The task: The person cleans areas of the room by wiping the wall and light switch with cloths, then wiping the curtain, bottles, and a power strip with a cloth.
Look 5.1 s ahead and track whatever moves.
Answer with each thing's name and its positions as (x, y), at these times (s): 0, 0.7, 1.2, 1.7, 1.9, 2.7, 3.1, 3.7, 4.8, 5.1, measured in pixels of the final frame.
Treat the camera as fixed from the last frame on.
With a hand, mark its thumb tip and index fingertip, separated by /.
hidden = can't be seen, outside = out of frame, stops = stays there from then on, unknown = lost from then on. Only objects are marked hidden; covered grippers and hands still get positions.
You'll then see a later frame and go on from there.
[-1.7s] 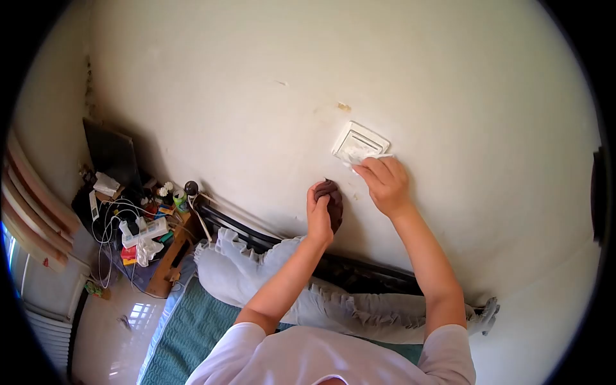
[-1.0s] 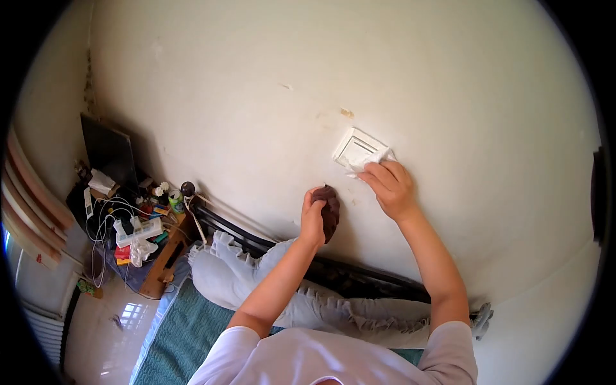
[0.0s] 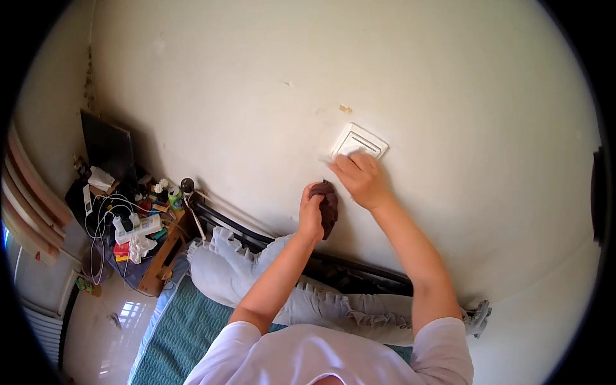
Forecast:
white wet wipe: (339, 157) (342, 144) (365, 149) (382, 138) (355, 120) (387, 152) (361, 142) (355, 152) (336, 141) (336, 134)
right hand: (338, 170)/(336, 165) (341, 160)/(338, 155) (369, 164)/(362, 157) (386, 146)/(383, 143) (364, 130)/(361, 127) (388, 163)/(386, 156) (367, 155)/(363, 151) (364, 164)/(357, 159) (333, 173)/(329, 169) (339, 172)/(337, 167)

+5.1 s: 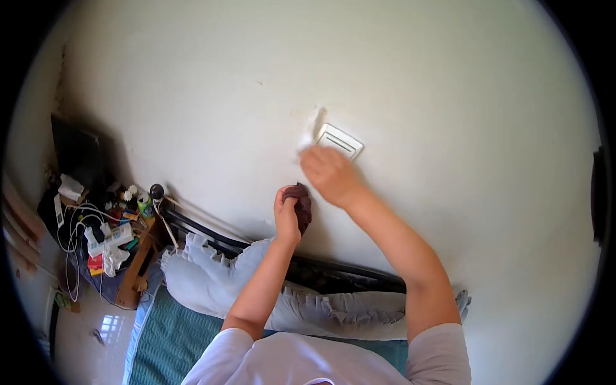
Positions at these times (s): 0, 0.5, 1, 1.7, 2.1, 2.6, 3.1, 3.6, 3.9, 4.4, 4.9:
white wet wipe: (310, 135) (373, 144) (387, 159) (352, 172) (353, 127) (351, 126) (318, 159) (296, 155) (305, 174) (342, 159) (326, 174)
dark brown cloth: (300, 205) (300, 207) (301, 206) (300, 205) (300, 205) (299, 205) (297, 211) (288, 219) (280, 222) (279, 224) (284, 227)
left hand: (295, 197)/(296, 188) (294, 195)/(295, 186) (294, 194)/(296, 187) (294, 196)/(296, 188) (294, 195)/(297, 188) (295, 195)/(297, 188) (290, 198)/(292, 188) (282, 211)/(283, 201) (271, 214)/(271, 204) (271, 217)/(270, 207) (276, 221)/(275, 210)
right hand: (314, 173)/(311, 169) (364, 157)/(359, 150) (372, 169)/(370, 161) (341, 188)/(335, 179) (344, 150)/(338, 136) (341, 150)/(336, 141) (317, 179)/(316, 173) (310, 171)/(302, 162) (317, 187)/(312, 177) (340, 181)/(333, 174) (322, 196)/(315, 189)

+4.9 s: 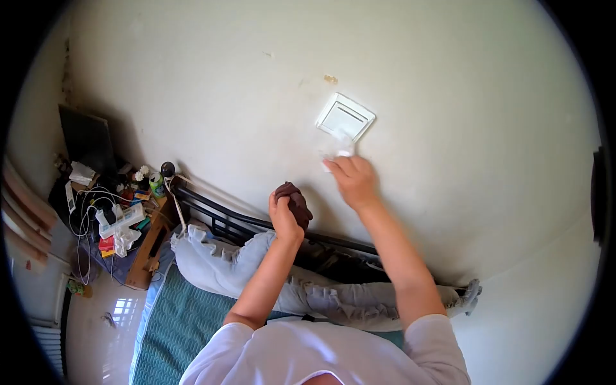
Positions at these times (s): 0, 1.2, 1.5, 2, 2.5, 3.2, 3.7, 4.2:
white wet wipe: (340, 147) (354, 135) (352, 133) (340, 115) (321, 190) (346, 149) (375, 136) (346, 81)
dark brown cloth: (295, 203) (289, 205) (288, 205) (289, 207) (314, 218) (360, 211) (423, 145) (422, 146)
left hand: (287, 196)/(287, 185) (281, 199)/(280, 189) (281, 201)/(280, 190) (281, 201)/(281, 192) (312, 203)/(314, 194) (345, 161)/(347, 151) (370, 150)/(380, 143) (339, 106)/(353, 100)
right hand: (336, 170)/(327, 163) (345, 145)/(347, 149) (345, 143)/(345, 148) (336, 130)/(333, 132) (327, 194)/(326, 192) (357, 221)/(361, 206) (420, 134)/(431, 136) (421, 138)/(427, 139)

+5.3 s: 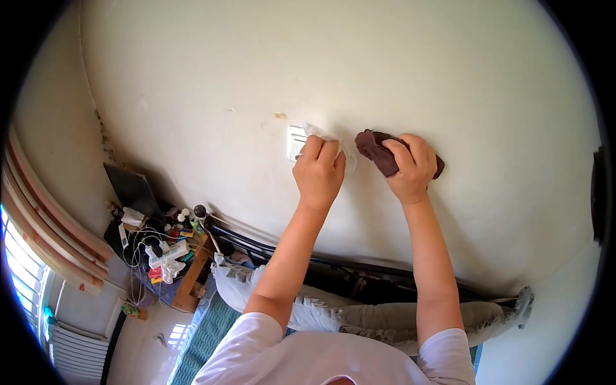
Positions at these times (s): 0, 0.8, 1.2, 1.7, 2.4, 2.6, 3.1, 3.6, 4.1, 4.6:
white wet wipe: (325, 141) (307, 172) (271, 117) (261, 143) (292, 180) (272, 159) (287, 162) (333, 180) (284, 163) (306, 138)
left hand: (336, 152)/(336, 146) (306, 175)/(310, 171) (271, 130)/(277, 123) (254, 142)/(253, 134) (285, 178)/(286, 172) (276, 164)/(271, 158) (290, 162)/(287, 160) (333, 182)/(332, 181) (295, 169)/(289, 163) (300, 154)/(306, 150)

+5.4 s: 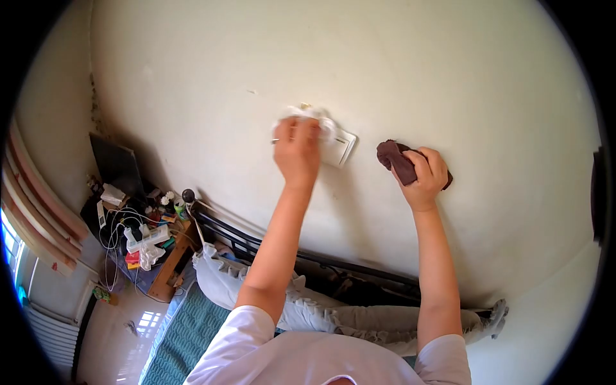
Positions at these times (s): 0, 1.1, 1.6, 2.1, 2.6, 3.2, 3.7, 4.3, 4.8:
white wet wipe: (310, 121) (335, 117) (315, 155) (310, 128) (348, 140) (330, 184) (311, 168) (303, 165) (281, 133)
left hand: (313, 130)/(314, 125) (335, 131)/(339, 127) (316, 160)/(320, 157) (314, 143)/(322, 132) (347, 167)/(359, 159) (335, 189)/(336, 180) (312, 168)/(307, 163) (300, 165)/(300, 158) (279, 134)/(279, 126)

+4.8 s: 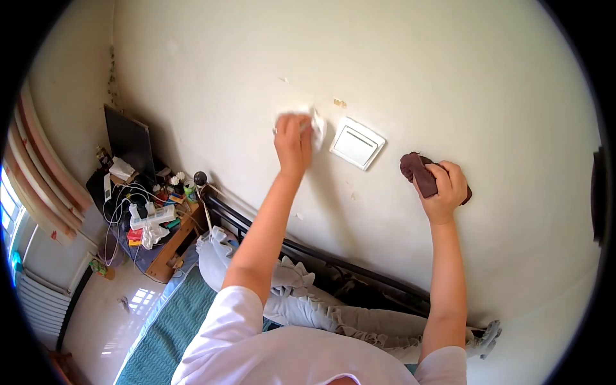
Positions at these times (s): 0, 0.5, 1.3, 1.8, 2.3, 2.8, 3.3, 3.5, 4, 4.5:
white wet wipe: (309, 126) (321, 58) outside outside (321, 210) (329, 205) (368, 192) (342, 167) (340, 174) (359, 148)
left hand: (306, 127)/(308, 119) (322, 64)/(321, 54) outside outside (318, 212)/(310, 204) (326, 203)/(321, 196) (366, 193)/(369, 186) (334, 168)/(337, 158) (329, 168)/(329, 163) (352, 154)/(361, 146)

